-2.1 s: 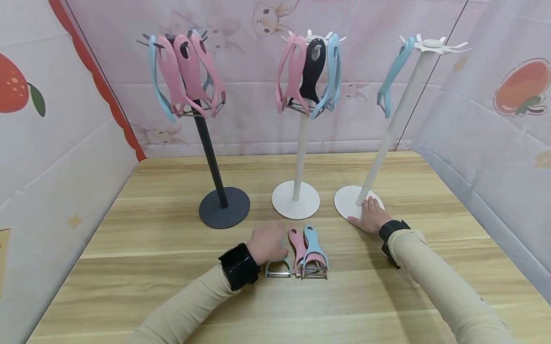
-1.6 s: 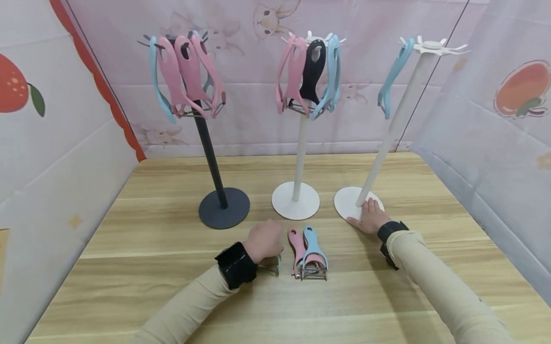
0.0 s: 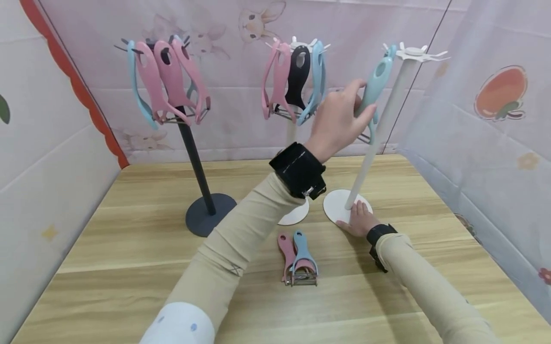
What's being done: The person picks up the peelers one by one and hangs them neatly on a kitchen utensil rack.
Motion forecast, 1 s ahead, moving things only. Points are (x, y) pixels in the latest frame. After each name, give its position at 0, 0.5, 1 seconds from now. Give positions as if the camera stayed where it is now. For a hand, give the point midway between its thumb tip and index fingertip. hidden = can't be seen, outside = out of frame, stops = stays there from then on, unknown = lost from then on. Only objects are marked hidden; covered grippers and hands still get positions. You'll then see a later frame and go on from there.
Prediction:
mint green peeler: (374, 91) (389, 81) (390, 86)
left hand: (368, 94) (383, 83) (370, 109)

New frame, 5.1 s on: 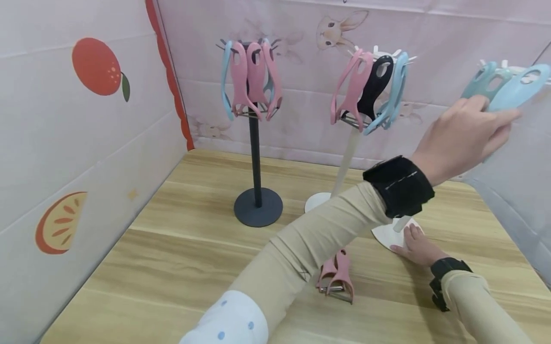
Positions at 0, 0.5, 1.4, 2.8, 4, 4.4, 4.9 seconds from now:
light blue peeler: (508, 98) (509, 106) (502, 117) stops
pink peeler: (327, 270) (327, 270) (327, 270) (327, 272) (345, 233) (408, 200) (502, 155)
left hand: (507, 122) (506, 127) (415, 192) (324, 257) (341, 233) (407, 198) (494, 165)

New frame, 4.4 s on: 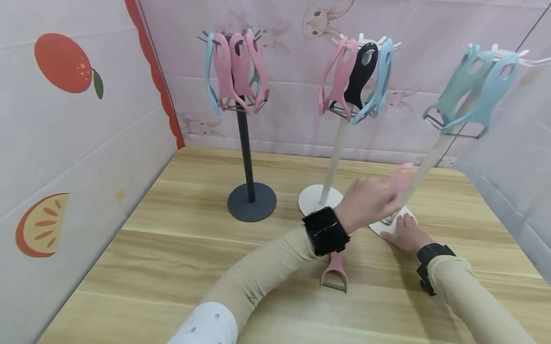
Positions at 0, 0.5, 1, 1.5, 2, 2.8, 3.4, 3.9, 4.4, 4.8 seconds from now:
pink peeler: (397, 188) (486, 140) (519, 86) (533, 78) (520, 96) (509, 99) stops
pink peeler: (335, 266) (335, 266) (335, 266) (335, 266) (335, 266) (335, 266) (340, 268) (339, 269) (352, 260) (386, 224)
left hand: (396, 187) (479, 150) (510, 104) (523, 93) (481, 128) (356, 225) (344, 264) (338, 264) (351, 250) (381, 217)

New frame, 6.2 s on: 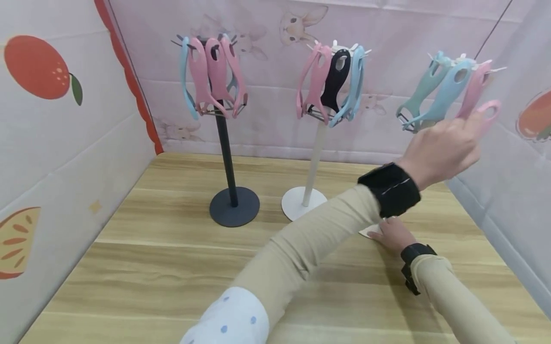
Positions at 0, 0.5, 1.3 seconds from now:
pink peeler: (478, 127) (507, 77) (483, 89)
left hand: (477, 123) (495, 96) (462, 120)

